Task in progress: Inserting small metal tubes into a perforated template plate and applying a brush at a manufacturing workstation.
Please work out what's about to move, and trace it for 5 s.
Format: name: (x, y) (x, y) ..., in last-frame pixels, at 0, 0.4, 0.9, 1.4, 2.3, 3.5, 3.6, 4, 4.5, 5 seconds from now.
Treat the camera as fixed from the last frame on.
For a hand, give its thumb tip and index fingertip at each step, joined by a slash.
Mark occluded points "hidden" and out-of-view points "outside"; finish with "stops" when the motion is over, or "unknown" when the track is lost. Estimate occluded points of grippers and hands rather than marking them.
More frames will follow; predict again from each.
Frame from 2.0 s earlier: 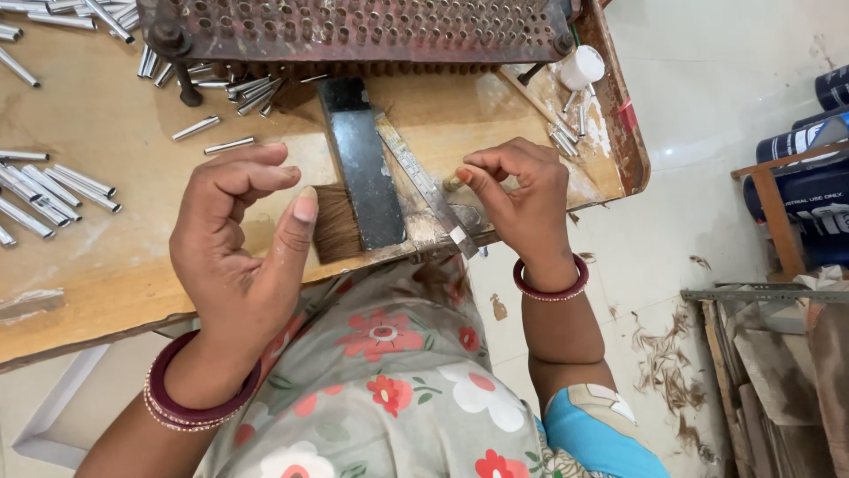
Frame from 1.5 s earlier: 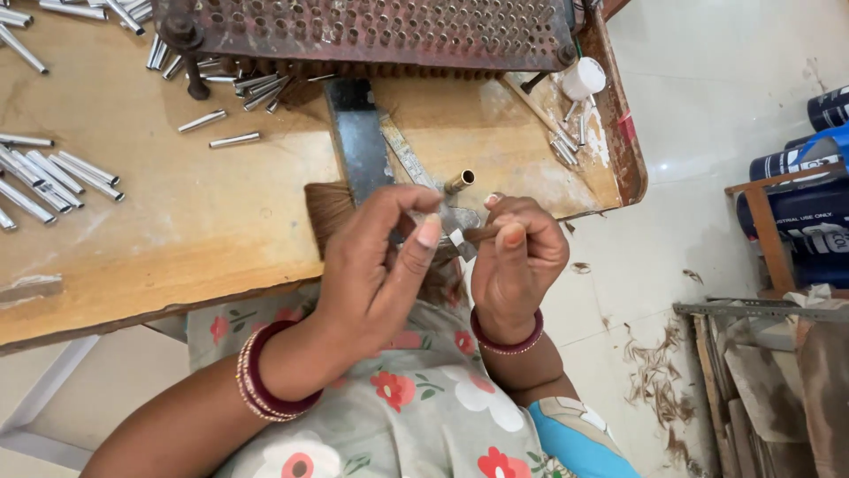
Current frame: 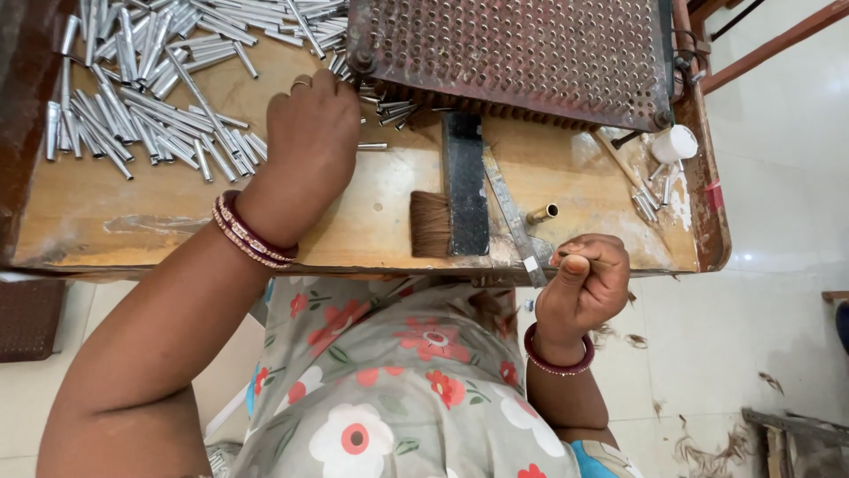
silver metal ferrule tube: hidden (512, 253) (517, 264) (510, 275) (485, 268) (441, 224) (441, 225) (444, 229) (492, 276) (500, 296)
wooden-handled push rod: (624, 165) (624, 165) (624, 165) (624, 165) (624, 165) (506, 271) (506, 272) (513, 265) (595, 199) (595, 199)
small brown bristle tuft: (568, 255) (532, 261) (526, 274) hidden hidden hidden hidden (424, 215) (450, 235) (476, 256)
left hand: (333, 129)/(338, 114) (483, 259)/(497, 234) (488, 269)/(503, 251) (489, 277)/(502, 260) (488, 278)/(490, 257) (437, 229)/(442, 222) (437, 231)/(441, 224) (448, 236)/(447, 235) (500, 288)/(496, 271) (483, 268)/(486, 276)
right hand: (574, 262)/(578, 252) (557, 263)/(548, 251) (544, 272)/(541, 264) (509, 292)/(526, 257) (505, 292)/(507, 270) (530, 294)/(538, 280) (528, 292)/(536, 279) (540, 270)/(550, 259) (500, 300)/(508, 280) (506, 310)/(514, 294)

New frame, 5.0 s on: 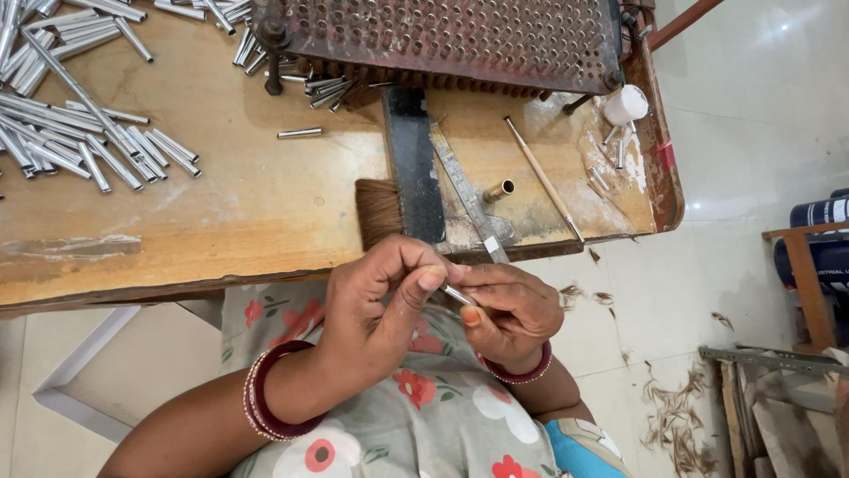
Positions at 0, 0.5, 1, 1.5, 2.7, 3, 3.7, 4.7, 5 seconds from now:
silver metal ferrule tube: (456, 295) (475, 293) (512, 288) (512, 280) (517, 171) stops
silver metal ferrule tube: (300, 133) (300, 133) (300, 133) (300, 133) (456, 271) (391, 244) (385, 224) (459, 286) (456, 296)
wooden-handled push rod: (543, 178) (543, 178) (543, 178) (543, 178) (543, 178) (537, 180) (457, 264) (569, 177) (569, 177)
small brown bristle tuft: (429, 253) (458, 272) (501, 271) (503, 267) (507, 148) stops
left hand: (432, 271)/(438, 277) (473, 299)/(474, 294) (472, 331)/(469, 293) (477, 324)/(466, 293) (454, 281)/(453, 260) (397, 252)/(397, 244) (379, 229)/(385, 222) (441, 282)/(447, 269) (429, 270)/(437, 275)
right hand: (464, 308)/(471, 289) (469, 328)/(486, 314) (521, 295)/(522, 282) (525, 292)/(521, 277) (467, 289)/(478, 271) (552, 189)/(565, 179) (481, 282)/(489, 272) (457, 298)/(466, 274) (458, 309)/(465, 288)

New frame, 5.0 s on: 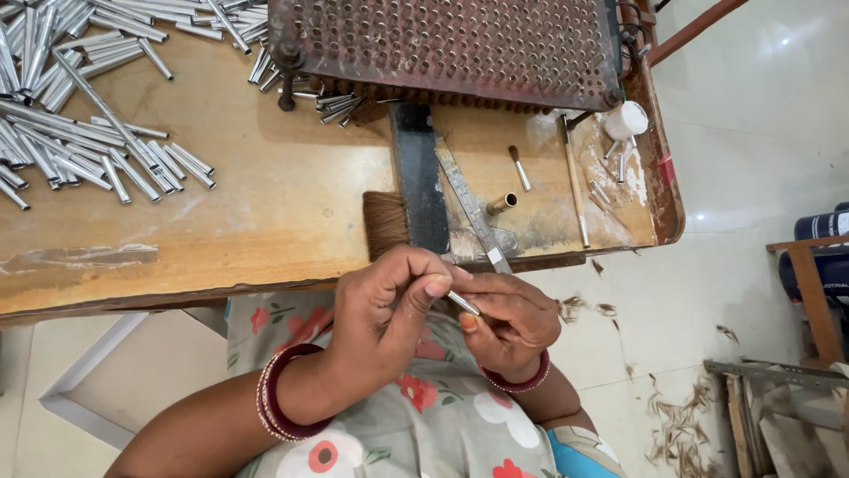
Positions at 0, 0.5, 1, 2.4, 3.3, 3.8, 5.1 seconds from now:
silver metal ferrule tube: (463, 303) (464, 288) (525, 294) (513, 182) stops
small brown bristle tuft: hidden hidden hidden hidden (390, 251) (441, 277) hidden
left hand: (438, 277)/(445, 282) (464, 302)/(463, 293) (484, 340)/(476, 310) (400, 278)/(401, 206) (385, 263)/(379, 246) (429, 275)/(416, 272) (493, 232)/(521, 164)
right hand: (465, 315)/(472, 295) (459, 305)/(469, 297) (527, 303)/(533, 295) (479, 243)/(489, 224) (400, 248)/(407, 244) (455, 272)/(464, 262) (514, 221)/(521, 203)

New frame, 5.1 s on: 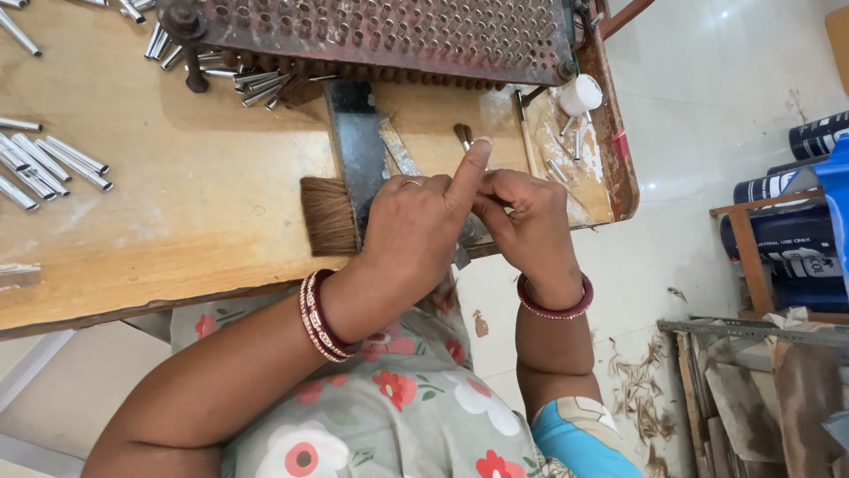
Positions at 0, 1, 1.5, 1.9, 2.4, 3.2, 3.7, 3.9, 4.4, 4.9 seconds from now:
silver metal ferrule tube: hidden hidden hidden hidden hidden hidden hidden (229, 82) (427, 297) (430, 265)
small brown bristle tuft: hidden (473, 189) (472, 186) (469, 183) (463, 245) (472, 246) (480, 234) (482, 242) (463, 254) (451, 265)
left hand: (451, 214)/(476, 140) (313, 191)/(291, 186) (320, 193)/(294, 188) (318, 196)/(295, 191) (438, 248)/(440, 249) (266, 172)/(273, 154) outside (203, 107)/(215, 75) (435, 309)/(431, 305) (413, 266)/(413, 248)
right hand: (473, 202)/(479, 183) (442, 202)/(464, 186) (440, 199)/(466, 189) (464, 178)/(471, 175) (491, 251)/(481, 239) (477, 255)/(482, 239) (489, 244)/(496, 225) (491, 251)/(495, 234) (475, 261)/(472, 246) (467, 266)/(464, 254)

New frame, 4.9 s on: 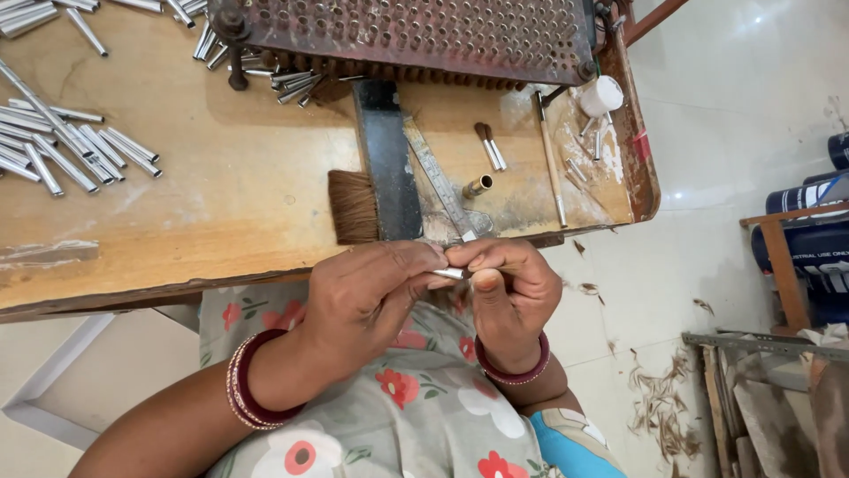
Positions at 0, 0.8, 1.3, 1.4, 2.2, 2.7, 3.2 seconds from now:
silver metal ferrule tube: (448, 274) (441, 274) (443, 286) (441, 284) (395, 239) (354, 217) (367, 238)
wooden-handled push rod: (550, 158) (550, 158) (550, 158) (550, 158) (550, 158) (485, 261) (439, 268)
small brown bristle tuft: (470, 274) (479, 276) hidden hidden hidden hidden (341, 221)
left hand: (432, 274)/(433, 256) (429, 278)/(428, 265) (432, 290)/(434, 276) (430, 293)/(435, 278) (405, 259)/(408, 239) (346, 223)/(354, 214) (367, 244)/(372, 239)
right hand: (486, 276)/(483, 263) (472, 321)/(490, 253) (467, 386)/(482, 254) (465, 373)/(479, 257) (492, 207)/(505, 189) (505, 255)/(517, 249) (461, 273)/(474, 265)

